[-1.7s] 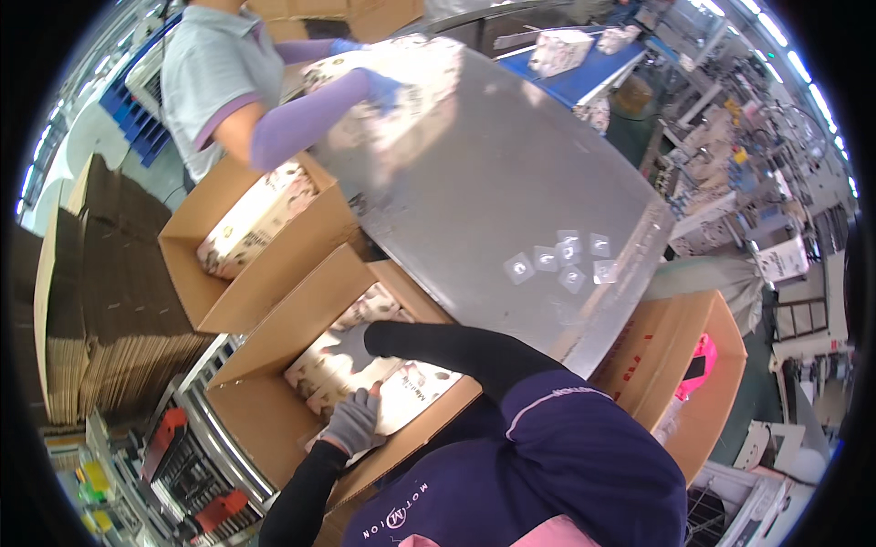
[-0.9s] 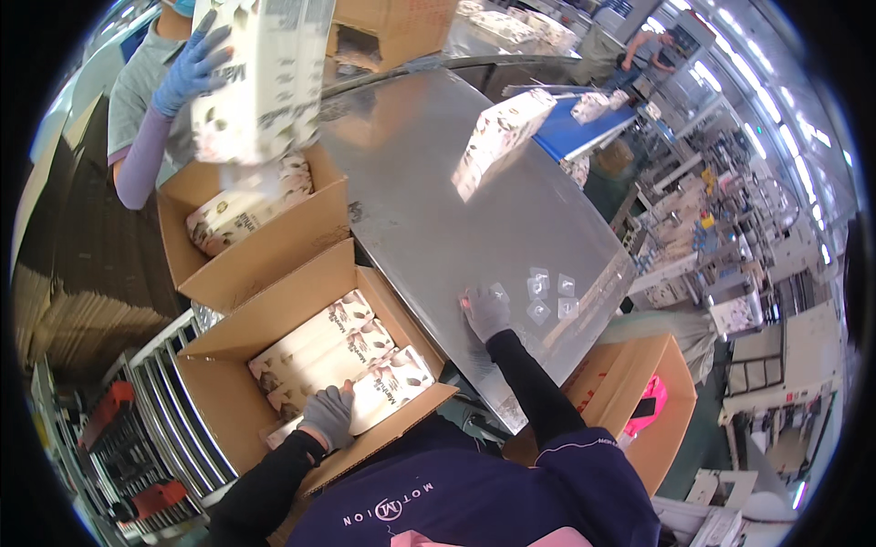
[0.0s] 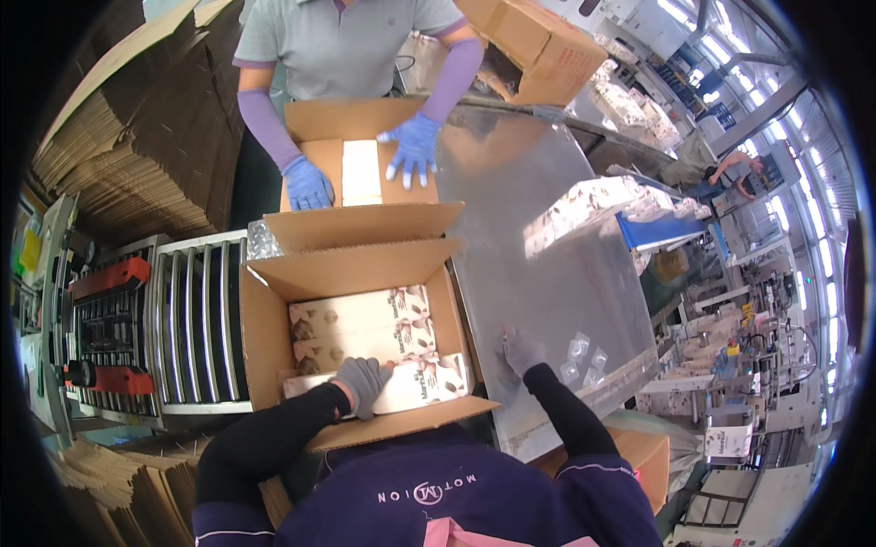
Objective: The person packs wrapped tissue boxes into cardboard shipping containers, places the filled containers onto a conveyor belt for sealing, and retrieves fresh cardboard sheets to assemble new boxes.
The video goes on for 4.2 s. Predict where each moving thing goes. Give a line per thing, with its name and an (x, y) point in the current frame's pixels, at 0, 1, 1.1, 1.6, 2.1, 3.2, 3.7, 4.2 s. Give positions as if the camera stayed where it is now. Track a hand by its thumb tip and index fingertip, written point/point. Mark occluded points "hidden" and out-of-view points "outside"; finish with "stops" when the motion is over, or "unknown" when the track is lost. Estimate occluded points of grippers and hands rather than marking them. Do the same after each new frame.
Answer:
floral wrapped tissue pack: (386, 387) (375, 397) (375, 400) (371, 400) (373, 391) stops
floral wrapped tissue pack: (578, 211) (578, 211) (578, 211) (578, 211) (578, 211) (523, 227) (518, 264) (518, 262)
floral wrapped tissue pack: (647, 205) (647, 205) (647, 205) (647, 205) (647, 205) (607, 214) (578, 250) (756, 263)
left hand: (368, 412)/(384, 361) (366, 417)/(383, 366) (366, 418)/(383, 369) (364, 420)/(378, 367) (334, 344)/(334, 334) (515, 253)/(516, 203) (505, 278)/(528, 246) (508, 280)/(530, 245)
right hand: (505, 339)/(511, 330) (364, 326)/(371, 317) (366, 331)/(368, 325) (362, 346)/(353, 326) (570, 207)/(560, 191) (594, 244)/(608, 213) (598, 296)/(603, 260) (706, 281)/(725, 265)

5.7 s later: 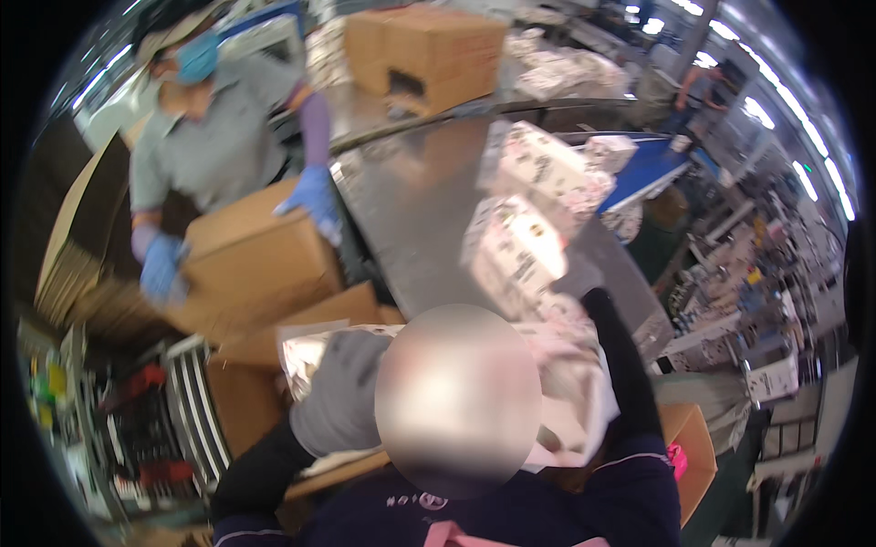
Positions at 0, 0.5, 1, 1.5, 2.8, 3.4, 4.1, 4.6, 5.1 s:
brown cardboard shipping box: (287, 397) (287, 397) (282, 407) (212, 435) (184, 416) (142, 426) (134, 422) hidden hidden
floral wrapped tissue pack: (376, 369) (298, 422) (311, 403) (311, 403) hidden hidden hidden hidden hidden
floral wrapped tissue pack: (554, 383) (289, 372) (294, 365) (294, 365) hidden hidden hidden hidden hidden
left hand: (401, 399)/(408, 347) (347, 422)/(335, 390) (215, 420)/(215, 414) (195, 430)/(192, 432) (181, 396)/(165, 379) (138, 391)/(127, 393) unknown
right hand: (548, 288)/(563, 251) (357, 369)/(322, 340) (359, 349)/(352, 321) (268, 437)/(259, 388) (238, 404)/(254, 382) (153, 384)/(165, 373) (167, 463)/(172, 445) outside (317, 430)/(326, 411)

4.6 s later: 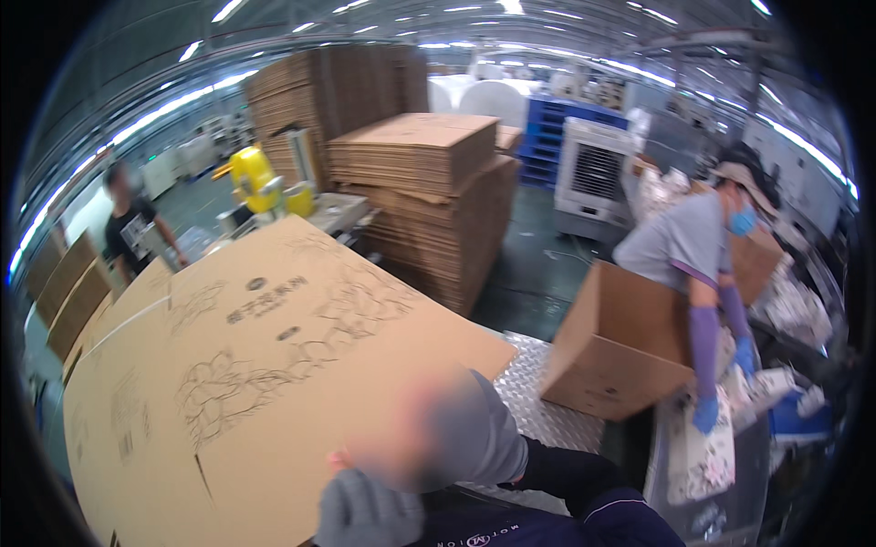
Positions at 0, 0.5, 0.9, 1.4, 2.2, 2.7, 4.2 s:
brown cardboard shipping box: (274, 369) (488, 429) (578, 436) (634, 475) (606, 468) (515, 429) (597, 438)
left hand: (373, 460)/(366, 452) (504, 461)/(504, 440) (540, 392)/(536, 361) (609, 409)/(597, 399) (629, 451)/(641, 434) (426, 362)/(430, 365) (534, 421)/(533, 416)
right hand: (430, 436)/(429, 411) (642, 445)/(659, 436) (641, 401)/(691, 406) (617, 513)/(641, 471) (664, 474)/(666, 475) (579, 479)/(583, 469) (629, 472)/(639, 460)

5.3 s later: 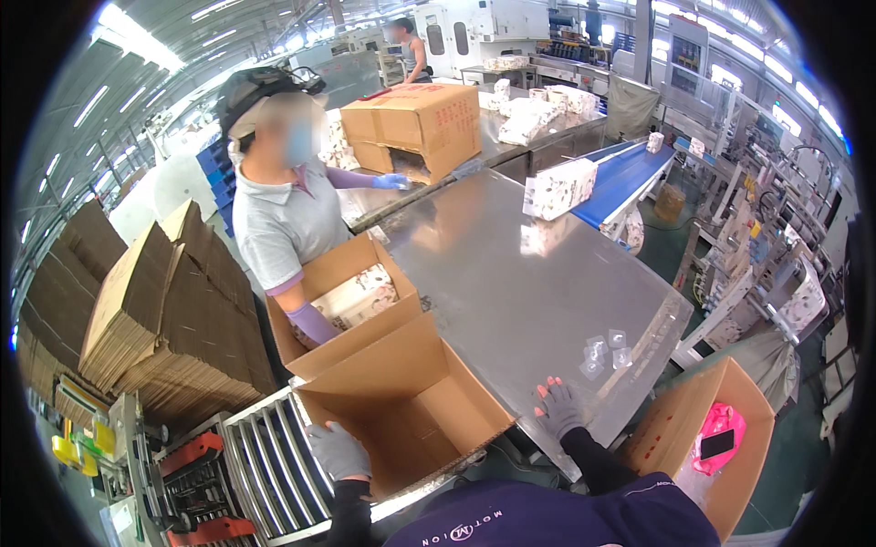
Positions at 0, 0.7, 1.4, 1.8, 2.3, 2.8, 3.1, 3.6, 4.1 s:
left hand: (345, 437)/(324, 425) (360, 436)/(333, 425) (359, 436)/(333, 427) (352, 444)/(323, 433) (365, 436)/(336, 427) stops

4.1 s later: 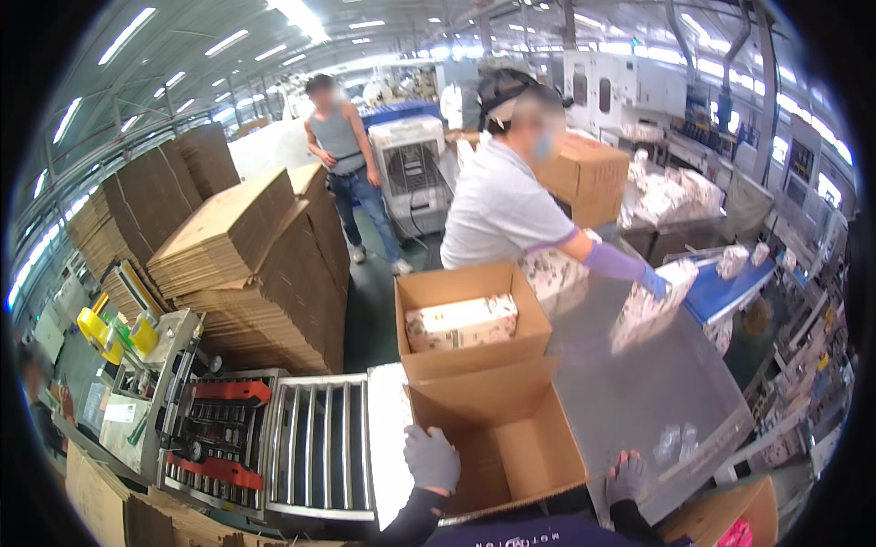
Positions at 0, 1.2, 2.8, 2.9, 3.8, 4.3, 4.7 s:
floral wrapped tissue pack: (732, 261) (732, 261) (670, 283) (670, 284) (678, 311) (700, 291) (703, 288)
floral wrapped tissue pack: (760, 253) (760, 253) (760, 253) (760, 253) (760, 253) (760, 253) (702, 261)
left hand: (453, 449)/(429, 433) (423, 439)/(410, 430) (538, 396)/(546, 351) (548, 393)/(555, 351) (610, 371)/(624, 349) (604, 367)/(610, 340) (609, 386)/(620, 341)
right hand: (610, 476)/(626, 456) (600, 465)/(618, 448) (602, 328)/(612, 300) (605, 333)/(616, 305) (659, 361)/(666, 368) (666, 354)/(669, 350) (632, 288)/(636, 284)

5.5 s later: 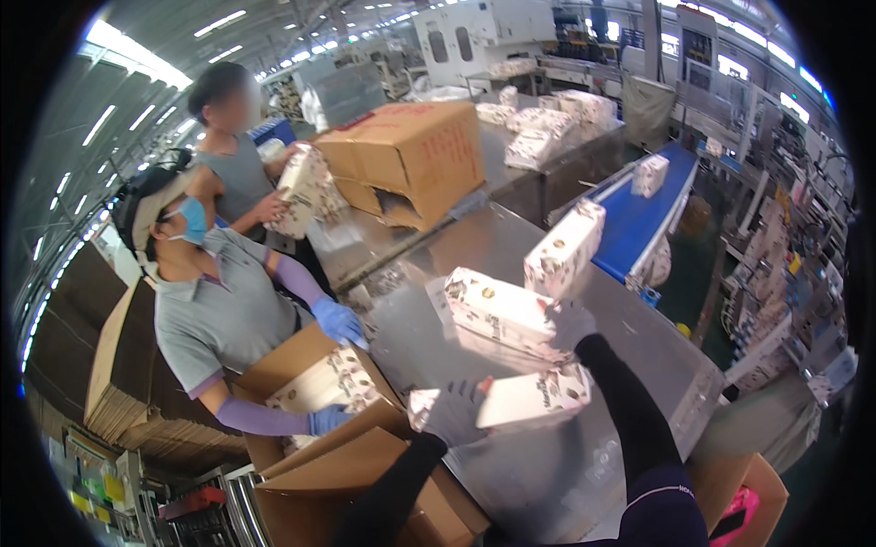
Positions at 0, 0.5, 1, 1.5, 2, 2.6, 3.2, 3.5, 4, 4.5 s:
floral wrapped tissue pack: (504, 401) (509, 404) (517, 400) (511, 400) (514, 393) (502, 392) (514, 395) (510, 400) (506, 431) (348, 534)
floral wrapped tissue pack: (504, 312) (415, 274) (409, 268) stops
floral wrapped tissue pack: (564, 249) (564, 249) (564, 249) (521, 331) (517, 336) (517, 336) (517, 336) (516, 333) (514, 356) (537, 403)
left hand: (492, 430)/(485, 376) (501, 430)/(489, 393) (504, 426)/(501, 373) (500, 425)/(496, 371) (501, 423)/(487, 372) (472, 423)/(465, 369) (524, 424)/(531, 367) (530, 424)/(537, 367) (520, 438)/(540, 419) (359, 545)/(332, 513)
right hand: (547, 341)/(544, 303) (446, 281)/(436, 268) (550, 251)/(538, 238) (488, 351)/(485, 306) (528, 391)/(543, 365) (605, 403)/(590, 389) (578, 401)/(596, 390) (544, 337)/(546, 305) (527, 378)/(531, 337) (570, 397)/(548, 396)

